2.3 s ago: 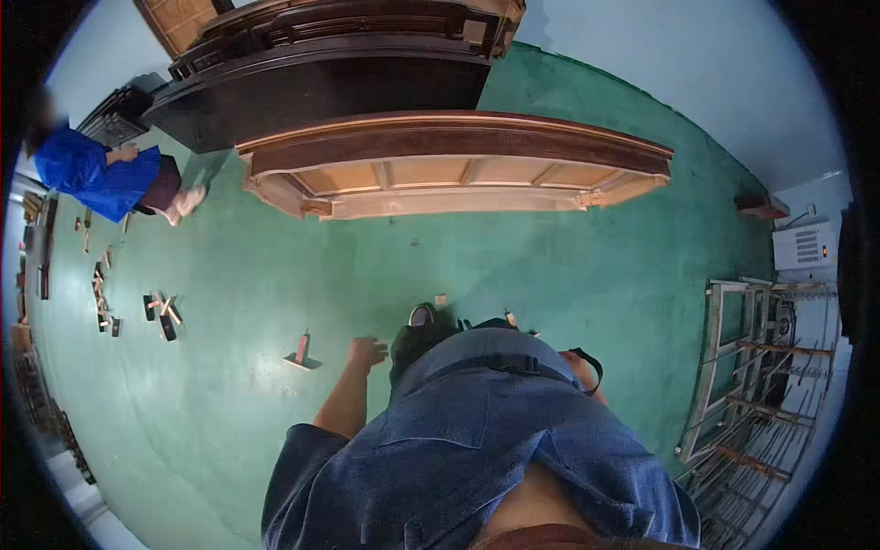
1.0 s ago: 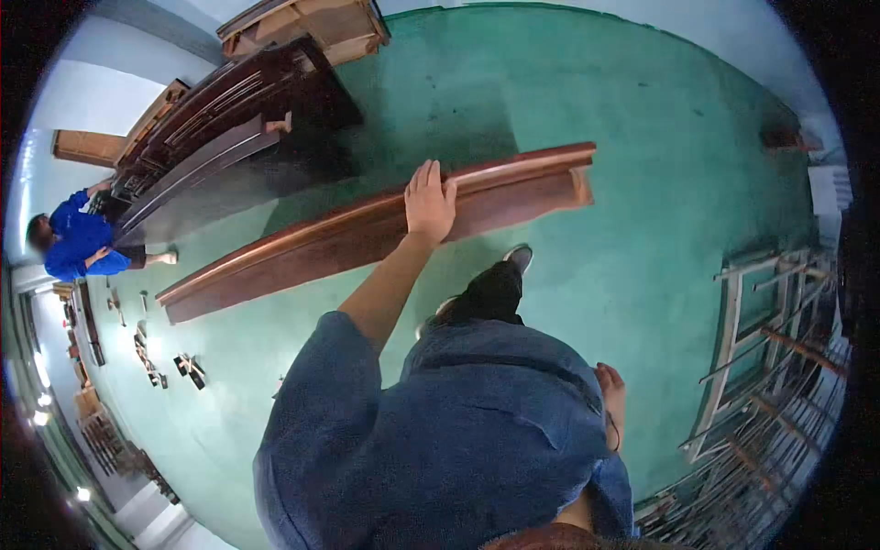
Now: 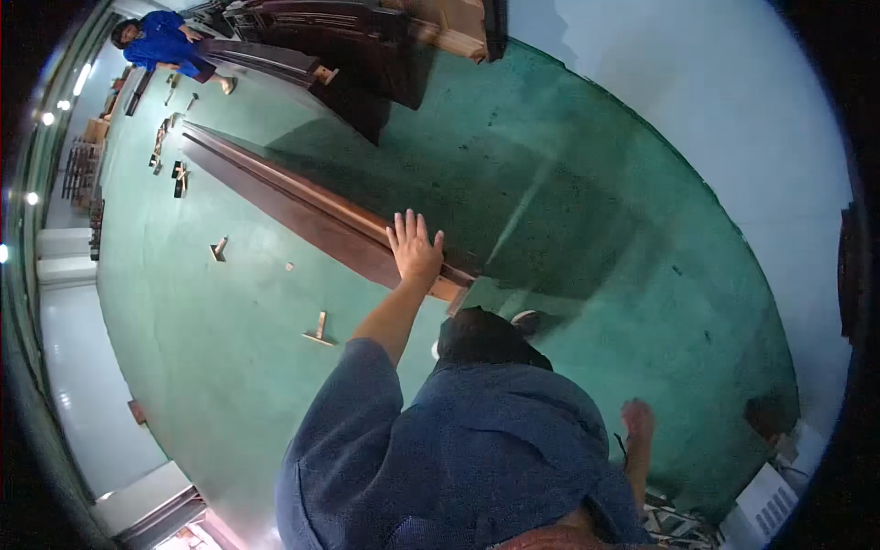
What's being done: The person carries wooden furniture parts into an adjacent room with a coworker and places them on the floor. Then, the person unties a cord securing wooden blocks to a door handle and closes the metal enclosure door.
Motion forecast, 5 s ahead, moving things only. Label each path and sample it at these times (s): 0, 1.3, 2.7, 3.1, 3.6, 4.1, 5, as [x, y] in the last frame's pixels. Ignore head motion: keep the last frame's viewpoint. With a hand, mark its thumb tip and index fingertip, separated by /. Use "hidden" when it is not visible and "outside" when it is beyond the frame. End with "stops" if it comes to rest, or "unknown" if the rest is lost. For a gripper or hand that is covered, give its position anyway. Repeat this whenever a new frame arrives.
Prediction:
dark brown wooden tabletop panel: [286, 74] [286, 74] [286, 74] [331, 88] [281, 77] [257, 74] [219, 93]
left hand: [441, 234]/[421, 215] [427, 195]/[406, 200] [297, 125]/[315, 127] [347, 130]/[364, 123] [302, 100]/[311, 93] [262, 74]/[270, 67] [219, 74]/[226, 68]
right hand: [640, 399]/[635, 398] [571, 100]/[573, 109] [317, 65]/[334, 73] [309, 75]/[326, 81] [277, 70]/[288, 72] [240, 58]/[249, 63] [197, 62]/[204, 64]

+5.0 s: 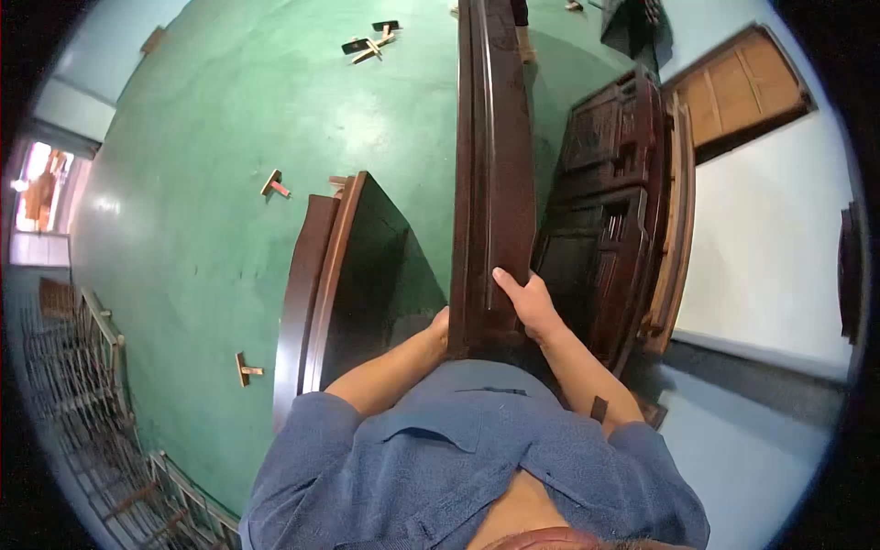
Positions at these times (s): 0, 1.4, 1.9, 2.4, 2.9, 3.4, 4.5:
dark brown wooden tabletop panel: [492, 158] outside outside outside outside [242, 0] [204, 20]
left hand: [475, 301]/[492, 302] [354, 119]/[353, 122] [264, 177]/[271, 180] [238, 203]/[244, 207] [175, 210]/[182, 211] [150, 231]/[155, 229] [92, 217]/[94, 217]
right hand: [501, 273]/[500, 268] [402, 5]/[410, 19] outside outside [248, 2]/[257, 11] [208, 24]/[215, 31] [169, 44]/[174, 49]

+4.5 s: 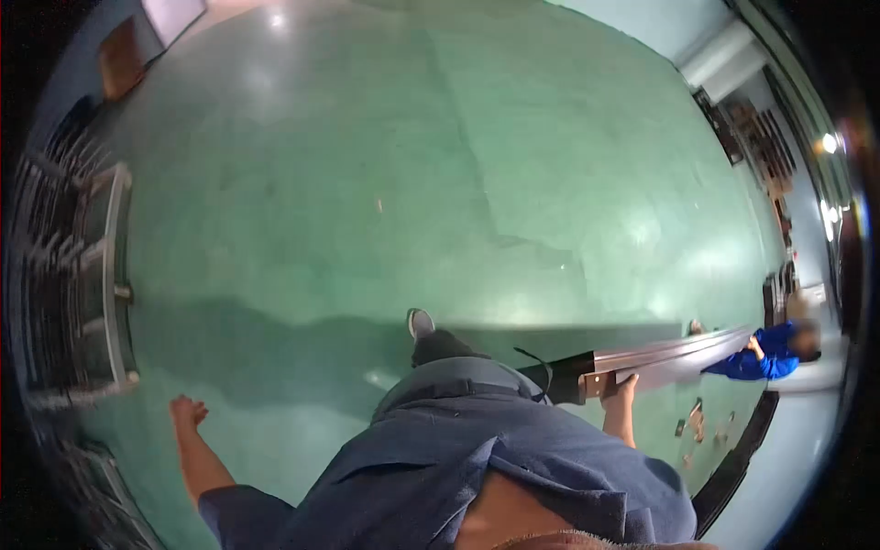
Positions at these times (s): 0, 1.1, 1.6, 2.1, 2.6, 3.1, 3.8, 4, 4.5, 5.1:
dark brown wooden tabletop panel: [663, 360] [700, 341] [705, 319] [698, 277] [676, 244] [652, 258] [671, 245] [660, 236] [621, 142] [497, 39]
left hand: [187, 405]/[192, 408] [343, 141]/[336, 151] [394, 119]/[389, 126] [515, 186]/[506, 198] unknown
right hand: [640, 380]/[623, 372] [651, 351]/[628, 358] [657, 330]/[635, 339] [647, 275]/[623, 281] [612, 213]/[590, 224] [581, 214]/[555, 220] [573, 196]/[550, 204] [552, 187]/[534, 200] [518, 100]/[500, 119] [400, 32]/[392, 50]

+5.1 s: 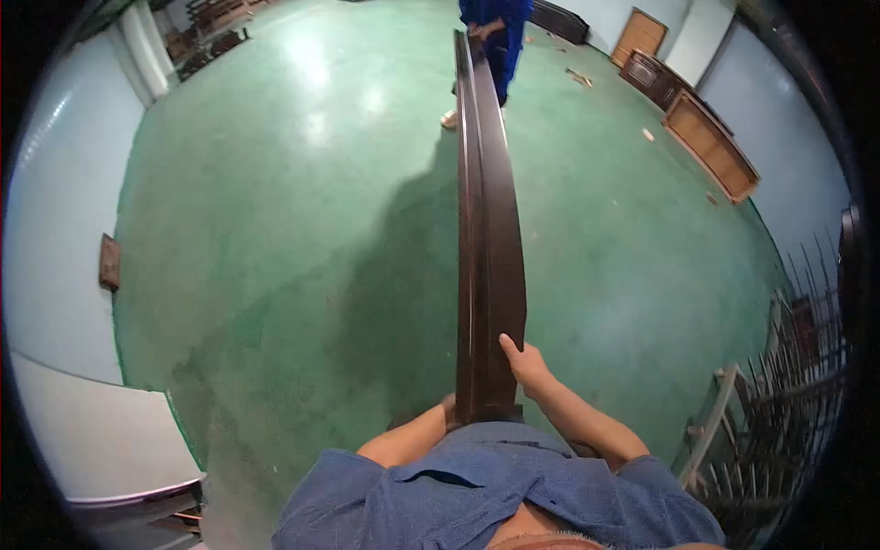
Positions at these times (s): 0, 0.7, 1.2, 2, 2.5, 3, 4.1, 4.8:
dark brown wooden tabletop panel: [490, 206] [397, 457] outside outside hidden hidden hidden hidden
left hand: [492, 375]/[511, 378] outside outside outside unknown
right hand: [504, 338]/[503, 348] outside/[409, 548] outside unknown

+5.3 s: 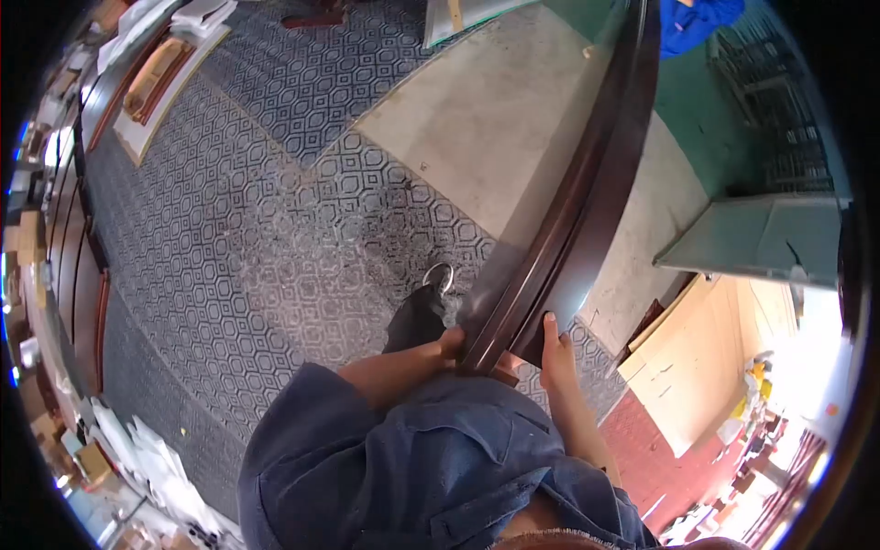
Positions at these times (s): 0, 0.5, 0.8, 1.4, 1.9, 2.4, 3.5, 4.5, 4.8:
dark brown wooden tabletop panel: [580, 186] [502, 297] [408, 374] [327, 409] [304, 489] [291, 529] [307, 518] [319, 528] [315, 525]
left hand: [484, 329]/[491, 334] [400, 458]/[412, 459] [341, 489]/[353, 491] [296, 517]/[303, 514] [306, 544]/[316, 543] outside [323, 536]/[331, 536] [330, 537]/[342, 537] [330, 539]/[340, 537]
right hand: [555, 312]/[545, 324] [417, 473]/[423, 460] [340, 505]/[348, 495] outside/[322, 542] outside outside outside/[330, 548] outside outside

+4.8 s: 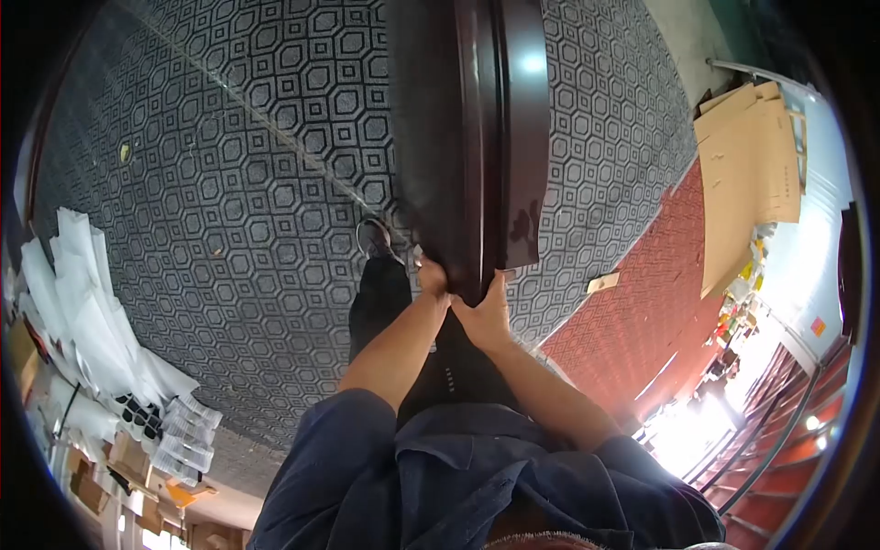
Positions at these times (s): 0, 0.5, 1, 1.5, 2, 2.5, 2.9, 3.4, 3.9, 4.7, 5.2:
dark brown wooden tabletop panel: [461, 110] [501, 92] [539, 125] [512, 146] [539, 63] stops
left hand: [426, 247]/[443, 250] [496, 241]/[500, 245] [340, 340]/[345, 340] [377, 432]/[379, 443] [400, 409]/[399, 421] [466, 371]/[455, 381] [495, 363]/[480, 368] [529, 383]/[511, 388] [631, 318]/[614, 321] [709, 67]/[704, 75] [698, 26]/[690, 24]
right hand: [458, 297]/[493, 266] [571, 261]/[582, 243] [608, 208]/[601, 218] [599, 188]/[588, 202] [595, 207]/[580, 211] [581, 320]/[562, 328] [601, 363]/[581, 366] [627, 353]/[610, 356] [690, 316]/[679, 317] [737, 200]/[732, 202] [769, 102]/[765, 103]

